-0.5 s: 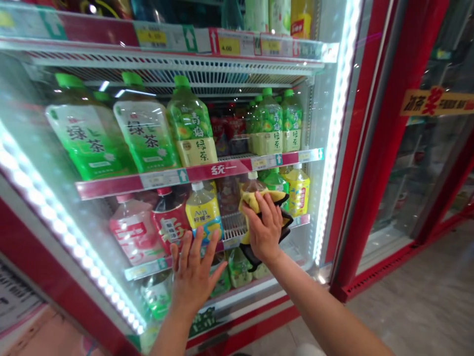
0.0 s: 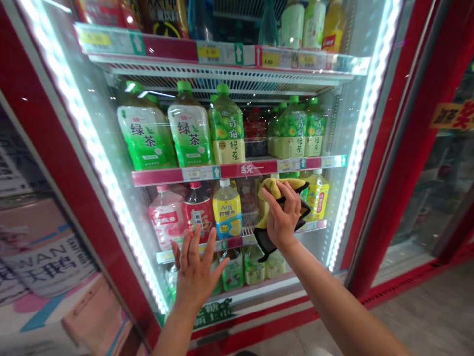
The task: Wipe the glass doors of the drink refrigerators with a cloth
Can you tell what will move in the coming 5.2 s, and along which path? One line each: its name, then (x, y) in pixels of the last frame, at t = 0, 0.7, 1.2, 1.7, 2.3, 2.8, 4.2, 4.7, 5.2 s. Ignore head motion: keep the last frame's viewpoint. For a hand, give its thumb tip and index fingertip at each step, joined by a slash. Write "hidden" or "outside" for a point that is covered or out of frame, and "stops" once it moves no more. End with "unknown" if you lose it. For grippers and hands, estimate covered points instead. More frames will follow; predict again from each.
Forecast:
yellow and black cleaning cloth: (279, 214) (254, 219) (253, 234) (212, 244) (178, 237) (197, 234) (134, 230) (154, 276) (176, 256)
left hand: (226, 253)/(215, 233) (204, 261)/(187, 240) (198, 263)/(179, 241) (189, 269)/(171, 243) unknown
right hand: (274, 206)/(261, 193) (241, 216)/(225, 208) (237, 235)/(222, 234) (197, 251)/(180, 246) (156, 245)/(135, 240) (179, 239)/(160, 236) (95, 248)/(83, 245) (124, 302)/(119, 300) (149, 269)/(129, 266)

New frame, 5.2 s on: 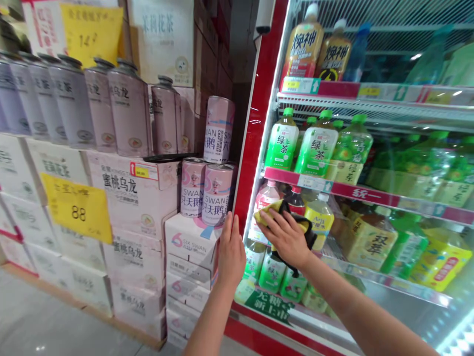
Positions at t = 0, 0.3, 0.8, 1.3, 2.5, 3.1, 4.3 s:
yellow and black cleaning cloth: (286, 229) (279, 199) (290, 213) (322, 235) (387, 233) (420, 234) outside
left hand: (238, 237)/(237, 214) (241, 233)/(237, 212) (256, 232)/(248, 210) (284, 239)/(269, 211) (319, 249)/(334, 209) (348, 254)/(376, 217) (366, 253)/(406, 228)
right hand: (266, 229)/(256, 221) (260, 199)/(250, 192) (273, 219)/(263, 211) (303, 233)/(292, 224) (363, 229)/(349, 219) (394, 227)/(380, 217) (471, 230)/(461, 215)

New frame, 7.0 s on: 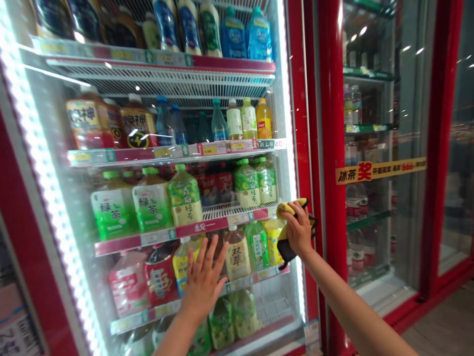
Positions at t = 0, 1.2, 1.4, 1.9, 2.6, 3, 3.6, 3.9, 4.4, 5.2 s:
yellow and black cleaning cloth: (295, 227) (264, 243) (237, 236) (233, 239) (196, 250) (199, 247) (165, 249) (145, 283) (118, 293) (94, 254)
left hand: (231, 274)/(228, 245) (196, 286)/(187, 256) (187, 286)/(176, 256) (167, 289)/(155, 259) (150, 294)/(135, 263) (128, 306)/(124, 272) (114, 322)/(106, 285) (95, 326)/(78, 289) (84, 329)/(60, 295) (46, 355)/(59, 311)
right hand: (287, 219)/(278, 213) (253, 237)/(242, 233) (229, 229)/(219, 220) (223, 233)/(210, 227) (183, 246)/(168, 240) (182, 246)/(168, 245) (150, 247)/(131, 244) (122, 295)/(106, 292) (97, 304)/(77, 302) (65, 266)/(39, 264)

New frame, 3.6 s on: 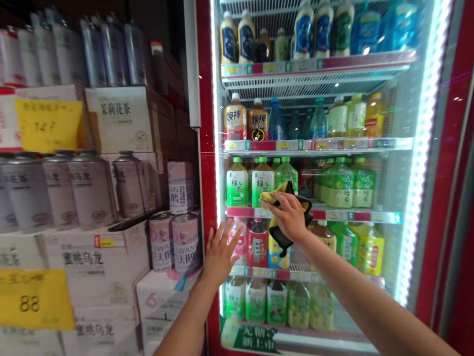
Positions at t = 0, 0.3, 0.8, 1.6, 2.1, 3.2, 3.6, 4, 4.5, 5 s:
yellow and black cleaning cloth: (287, 214) (270, 235) (251, 235) (239, 205) (225, 206) (236, 209) (272, 195) (302, 189) (322, 190) (356, 188)
left hand: (240, 255)/(242, 228) (230, 253)/(230, 225) (223, 252)/(223, 224) (208, 259)/(214, 235) (193, 255)/(197, 230) (208, 236)/(211, 214) (246, 221)/(245, 199) (254, 223)/(248, 199) (275, 226)/(273, 199) (306, 225)/(314, 197)
right hand: (273, 210)/(262, 203) (256, 238)/(246, 232) (239, 238)/(230, 233) (225, 208)/(215, 202) (209, 210)/(201, 206) (221, 208)/(211, 202) (257, 195)/(247, 186) (289, 186)/(278, 177) (309, 186)/(298, 175) (344, 183)/(332, 172)

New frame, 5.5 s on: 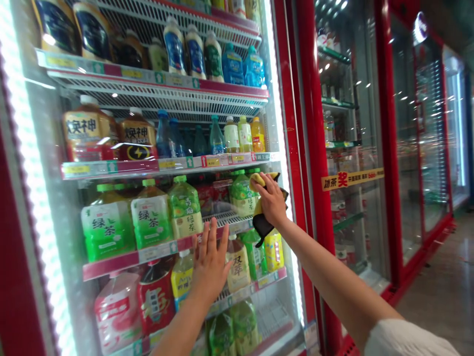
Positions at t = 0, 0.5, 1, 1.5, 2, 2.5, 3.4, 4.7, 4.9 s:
yellow and black cleaning cloth: (267, 203) (283, 201) (296, 190) (294, 181) (291, 180) (290, 186) (243, 203) (148, 203) (122, 222)
left hand: (229, 255)/(228, 226) (246, 257)/(250, 227) (246, 239)/(253, 212) (251, 239)/(252, 207) (251, 242)/(251, 208) (237, 244)/(237, 214) (198, 253)/(191, 225) (88, 288)/(67, 249) (79, 295)/(63, 255)
right hand: (263, 195)/(251, 185) (280, 194)/(268, 184) (296, 184)/(286, 171) (293, 172)/(286, 160) (289, 172)/(282, 159) (288, 175)/(282, 165) (234, 200)/(223, 190) (136, 196)/(110, 185) (103, 220)/(67, 218)

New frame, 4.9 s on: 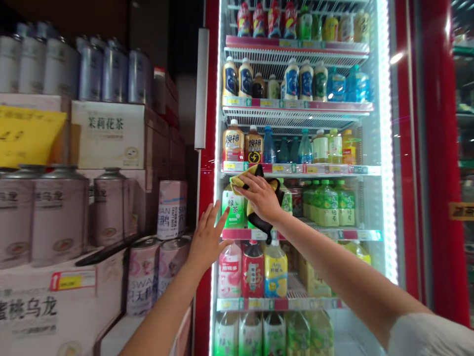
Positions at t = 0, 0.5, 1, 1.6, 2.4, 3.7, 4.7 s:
yellow and black cleaning cloth: (258, 197) (230, 195) (220, 203) (223, 203) (296, 184) (358, 170) (396, 175)
left hand: (228, 238)/(228, 209) (218, 244)/(220, 220) (198, 241)/(204, 222) (199, 231)/(203, 211) (250, 213)/(255, 196) (322, 206)/(326, 184) (372, 183)/(378, 162)
right hand: (247, 193)/(233, 187) (221, 189)/(205, 187) (205, 204)/(194, 203) (212, 205)/(198, 202) (286, 178)/(274, 164) (358, 165)/(348, 146) (397, 174)/(401, 157)

